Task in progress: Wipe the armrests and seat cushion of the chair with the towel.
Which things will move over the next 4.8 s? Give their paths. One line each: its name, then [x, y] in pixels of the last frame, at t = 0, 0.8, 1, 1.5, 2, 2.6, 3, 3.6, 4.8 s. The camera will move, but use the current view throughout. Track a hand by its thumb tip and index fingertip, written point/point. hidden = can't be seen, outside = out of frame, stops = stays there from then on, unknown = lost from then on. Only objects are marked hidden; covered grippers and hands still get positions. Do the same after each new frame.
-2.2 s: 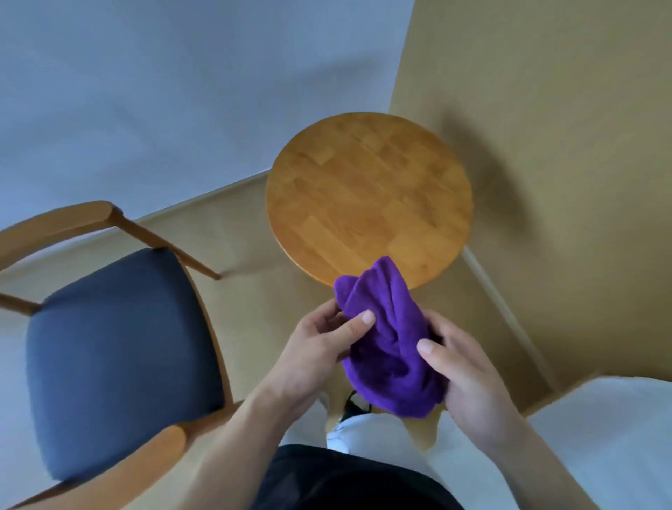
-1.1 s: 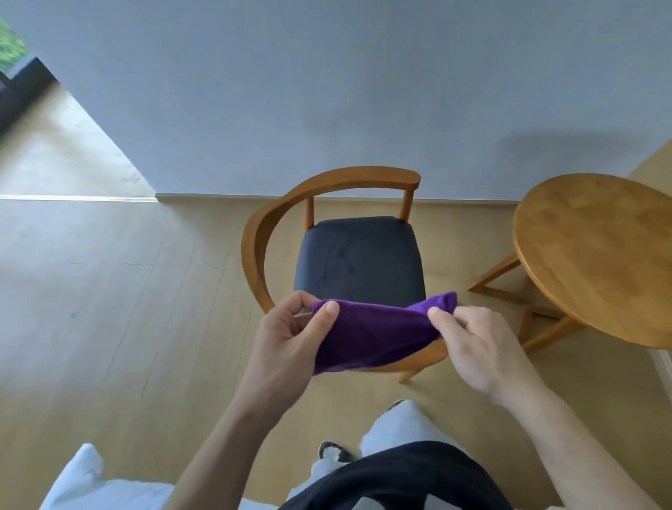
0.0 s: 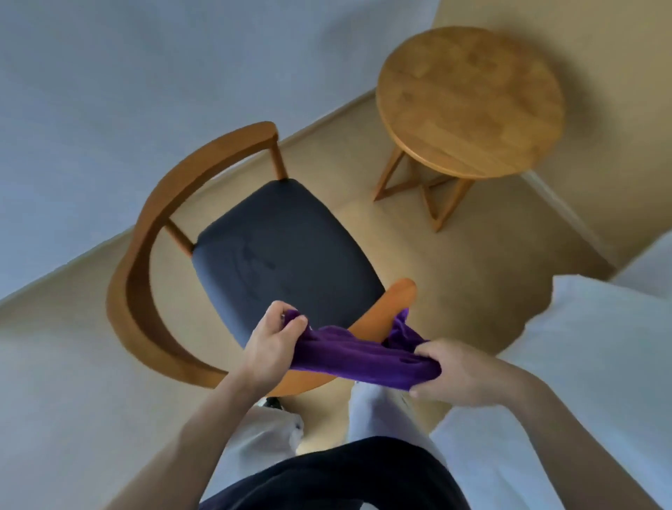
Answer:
purple towel: [359, 355] [414, 338] [405, 313] [394, 305] [391, 314] [383, 312] [383, 318] [381, 316] [356, 335]
left hand: [306, 320]/[305, 326] [414, 328]/[406, 330] [388, 314]/[384, 304] [344, 337]/[328, 351] [338, 335]/[327, 353] [338, 334]/[328, 348] [338, 335]/[328, 351] [336, 335]/[327, 350] [267, 361]/[258, 374]
right hand: [410, 391]/[422, 383] [429, 342]/[419, 300] [398, 316]/[402, 296] [390, 286]/[396, 279] [393, 278]/[406, 267] [379, 292]/[382, 288] [369, 311]/[379, 296] [365, 307]/[374, 293] [318, 342]/[329, 345]

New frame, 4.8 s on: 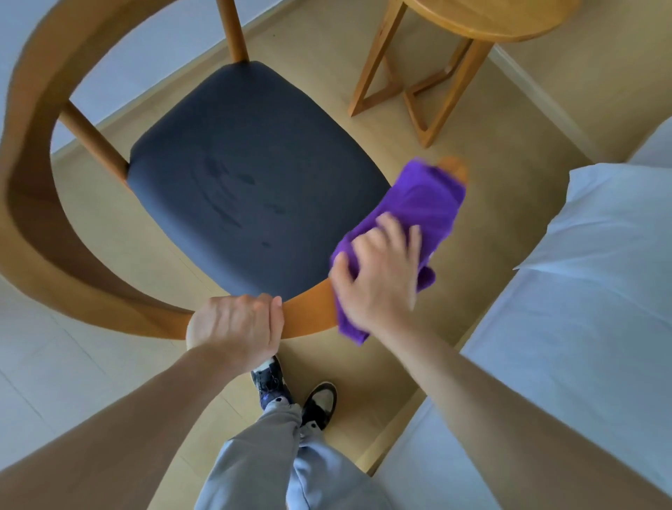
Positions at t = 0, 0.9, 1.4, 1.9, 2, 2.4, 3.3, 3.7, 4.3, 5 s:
purple towel: [399, 237] [421, 206] [361, 291] [417, 232] [411, 231] [390, 249] [374, 265] [333, 302] [347, 294] [300, 325]
left hand: [276, 293]/[264, 315] [272, 292]/[262, 310] [273, 292]/[261, 319] [277, 292]/[264, 316] [278, 291]/[266, 315] [276, 293]/[263, 319] [240, 307]/[204, 324] [241, 309]/[209, 322] [238, 305]/[204, 326] [227, 312]/[199, 327]
right hand: [347, 254]/[358, 259] [394, 232]/[396, 213] [359, 258]/[389, 230] [418, 177]/[437, 155] [399, 202]/[415, 182] [347, 267]/[357, 256] [329, 280]/[345, 272] [294, 307]/[311, 301] [325, 301]/[348, 270] [334, 289]/[353, 301]

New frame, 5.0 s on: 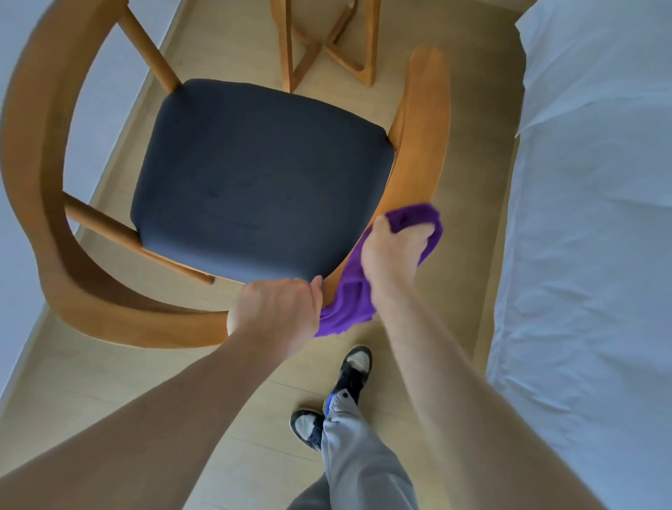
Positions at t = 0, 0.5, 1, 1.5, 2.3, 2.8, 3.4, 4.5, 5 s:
purple towel: [373, 268] [389, 195] [379, 217] [366, 233] [342, 281] [304, 315] [296, 315] [177, 328] [264, 316]
left hand: [308, 287]/[294, 312] [315, 278]/[299, 299] [192, 303]/[185, 323] [193, 298]/[181, 314] [189, 302]/[181, 320] [187, 305]/[177, 322] [188, 305]/[180, 319] [101, 279]/[100, 284] [84, 273]/[96, 285]
right hand: [386, 219]/[406, 222] [365, 243]/[353, 242] [326, 253]/[332, 276] [325, 252]/[334, 272] [317, 269]/[383, 254] [310, 279]/[376, 266] [294, 283]/[342, 295] [179, 301]/[218, 339] [285, 282]/[301, 293]

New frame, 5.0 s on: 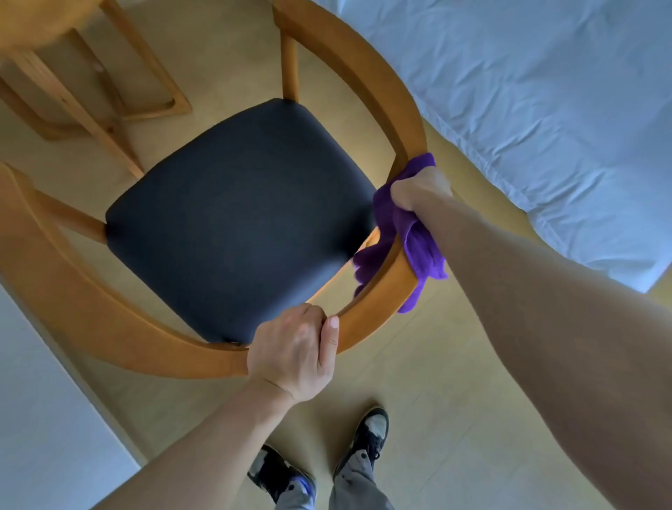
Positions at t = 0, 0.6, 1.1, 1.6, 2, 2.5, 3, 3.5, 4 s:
purple towel: [407, 231] [396, 279] [413, 196] [382, 257] [388, 244] [382, 268] [386, 266] [343, 319] [376, 287]
left hand: [327, 308]/[316, 335] [326, 310]/[316, 338] [327, 304]/[317, 334] [327, 313]/[316, 336] [266, 334]/[239, 360] [254, 339]/[229, 365] [253, 339]/[230, 363] stops
right hand: [398, 196]/[410, 193] [388, 247]/[440, 211] [402, 183]/[436, 155] [363, 276]/[367, 257] [372, 261]/[385, 279] [337, 279]/[349, 277] [378, 241]/[367, 246] [355, 289]/[428, 273] [391, 241]/[394, 246]

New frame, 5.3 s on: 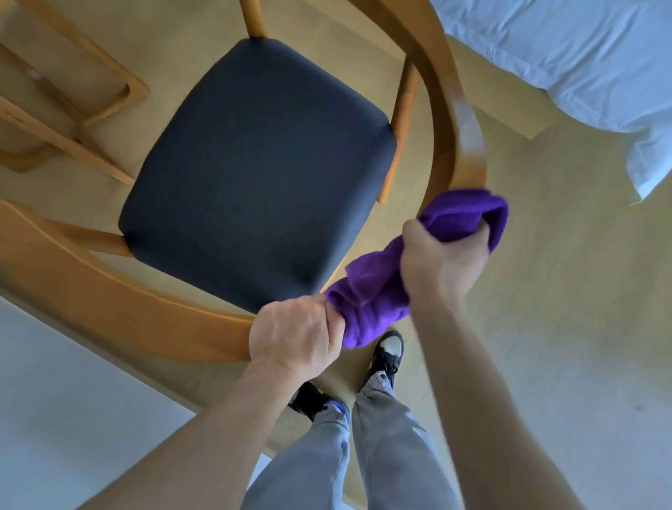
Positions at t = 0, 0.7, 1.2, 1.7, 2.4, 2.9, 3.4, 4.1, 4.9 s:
purple towel: [410, 263] [403, 269] [401, 273] [410, 242] [342, 298] [354, 292] [288, 319] [156, 327] [95, 266]
left hand: [328, 307]/[314, 331] [333, 298]/[320, 320] [335, 307]/[318, 325] [328, 311]/[312, 332] [197, 304]/[192, 307] [160, 290]/[152, 294] [156, 295]/[151, 298] [73, 371]/[32, 340] outside
right hand: [413, 224]/[446, 214] [388, 247]/[436, 244] [434, 313]/[466, 241] [378, 319]/[388, 277] [265, 362]/[283, 323] [314, 335]/[302, 302] [243, 358]/[245, 307] [59, 287]/[71, 239] [172, 362]/[216, 292]

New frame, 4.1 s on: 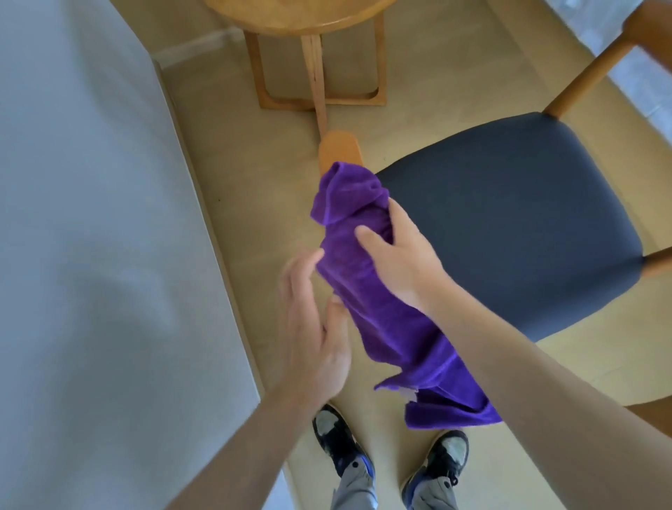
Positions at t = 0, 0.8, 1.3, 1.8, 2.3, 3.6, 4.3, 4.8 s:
purple towel: [391, 305] [360, 220] [377, 257] [393, 271] [378, 239] [345, 203] [344, 211] [533, 190]
left hand: [328, 298]/[323, 254] [338, 116]/[336, 132] [397, 256]/[381, 200] [399, 264]/[380, 202] [386, 226]/[370, 161] [348, 137]/[347, 149] [372, 174]/[375, 171] [524, 175]/[525, 177]
right hand: [358, 226]/[376, 193] [425, 354]/[446, 309] [469, 324]/[458, 326] [474, 334]/[483, 297] [400, 225]/[412, 199] [355, 147]/[345, 168] [373, 204]/[371, 225] [592, 188]/[576, 192]

